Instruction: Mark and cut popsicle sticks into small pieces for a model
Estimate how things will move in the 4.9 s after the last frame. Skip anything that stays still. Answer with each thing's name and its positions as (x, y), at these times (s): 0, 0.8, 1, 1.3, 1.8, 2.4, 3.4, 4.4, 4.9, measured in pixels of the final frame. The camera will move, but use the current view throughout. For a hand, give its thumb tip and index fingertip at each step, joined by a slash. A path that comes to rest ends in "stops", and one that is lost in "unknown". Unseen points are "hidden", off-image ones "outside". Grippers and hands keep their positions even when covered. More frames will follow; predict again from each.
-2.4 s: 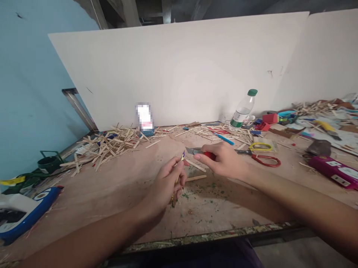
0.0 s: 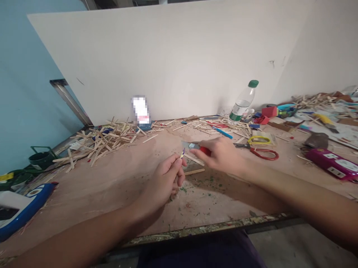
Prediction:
red utility knife: (204, 150) (201, 157) stops
yellow pencil: (179, 170) (178, 171) (178, 171) (178, 171) (177, 172) (177, 171) (176, 175) stops
left hand: (184, 157)/(184, 166) (185, 158)/(185, 166) (185, 158)/(184, 167) (184, 158)/(184, 167) (185, 158)/(184, 166) (185, 158)/(183, 167) (186, 158)/(185, 166) (190, 160)/(188, 164) (189, 161)/(181, 165)
right hand: (191, 150)/(207, 157) (189, 159)/(206, 164) stops

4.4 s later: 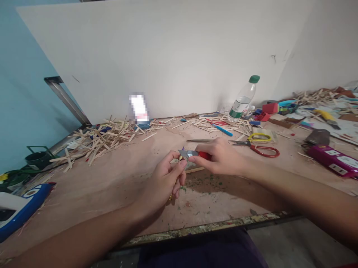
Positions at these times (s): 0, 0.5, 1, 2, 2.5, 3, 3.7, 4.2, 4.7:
left hand: (189, 159)/(187, 162) (189, 160)/(181, 164) (189, 160)/(180, 163) (187, 159)/(182, 166) (183, 158)/(188, 167) (185, 158)/(187, 168) (187, 160)/(189, 170) (185, 159)/(188, 169) (187, 160)/(187, 167)

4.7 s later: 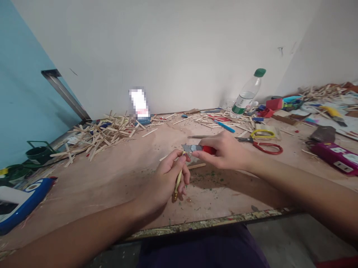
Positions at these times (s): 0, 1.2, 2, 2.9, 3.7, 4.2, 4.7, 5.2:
left hand: (188, 156)/(188, 164) (189, 157)/(190, 164) (191, 158)/(189, 166) (195, 160)/(189, 167) stops

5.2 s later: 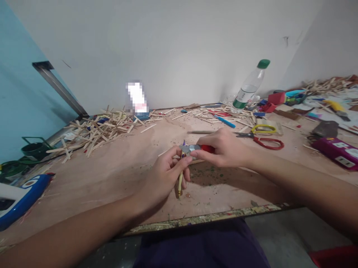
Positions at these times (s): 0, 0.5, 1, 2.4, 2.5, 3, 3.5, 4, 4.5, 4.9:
left hand: (193, 156)/(189, 161) (192, 155)/(191, 160) (195, 157)/(189, 166) (188, 151)/(190, 160) (188, 150)/(189, 160) (188, 153)/(190, 163) (189, 155)/(192, 164) (194, 155)/(191, 161) stops

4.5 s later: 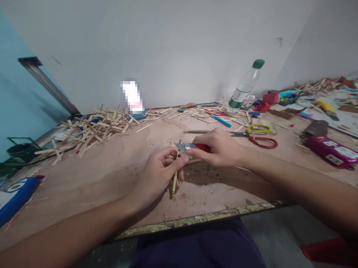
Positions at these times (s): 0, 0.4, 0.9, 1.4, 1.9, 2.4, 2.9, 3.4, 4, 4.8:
red utility knife: (200, 147) (200, 148) (199, 148) (199, 149) (199, 149) (199, 147) (203, 135) (209, 140) (216, 132) (223, 133)
yellow pencil: (176, 172) (177, 172) (178, 173) (177, 174) (179, 176) (178, 177) (180, 177) (173, 172) (153, 148) (178, 122)
wooden popsicle stick: (192, 161) (192, 161) (192, 161) (192, 161) (192, 161) (192, 161) (192, 161) (192, 161) (192, 161) (182, 146)
left hand: (190, 156)/(180, 164) (191, 157)/(182, 165) (190, 159)/(186, 165) (192, 160)/(183, 169) (193, 162)/(186, 169) (192, 160)/(187, 168) (195, 163)/(189, 175) (187, 152)/(187, 158) (161, 131)/(164, 147) (176, 113)/(179, 122)
right hand: (186, 152)/(202, 154) (186, 153)/(203, 155) (185, 153)/(202, 156) (185, 155)/(202, 157) (185, 154)/(201, 156) (185, 153)/(201, 154) (188, 136)/(207, 143) (198, 141)/(208, 140) (207, 137)/(213, 137) (189, 143)/(181, 106)

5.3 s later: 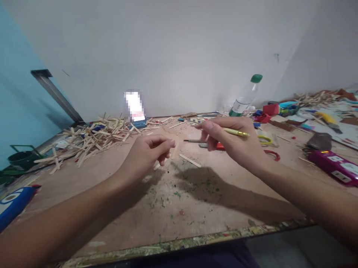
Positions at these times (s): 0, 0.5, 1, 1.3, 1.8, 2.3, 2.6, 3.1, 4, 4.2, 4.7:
yellow pencil: (224, 130) (218, 139) (208, 148) (204, 161) (198, 165) (198, 166) (198, 166) (197, 166) (197, 166) stops
wooden popsicle stick: (175, 150) (176, 148) (185, 185) (180, 184) (178, 186) stops
left hand: (177, 140)/(174, 151) (173, 152)/(170, 157) (172, 181)/(167, 190) (169, 180)/(164, 186) (170, 185)/(168, 188) (171, 188)/(169, 191) (170, 187)/(167, 191) stops
right hand: (202, 120)/(196, 132) (200, 141)/(197, 140) (192, 158)/(192, 158) (184, 176)/(183, 175) (182, 179)/(181, 182) (181, 181)/(181, 183) stops

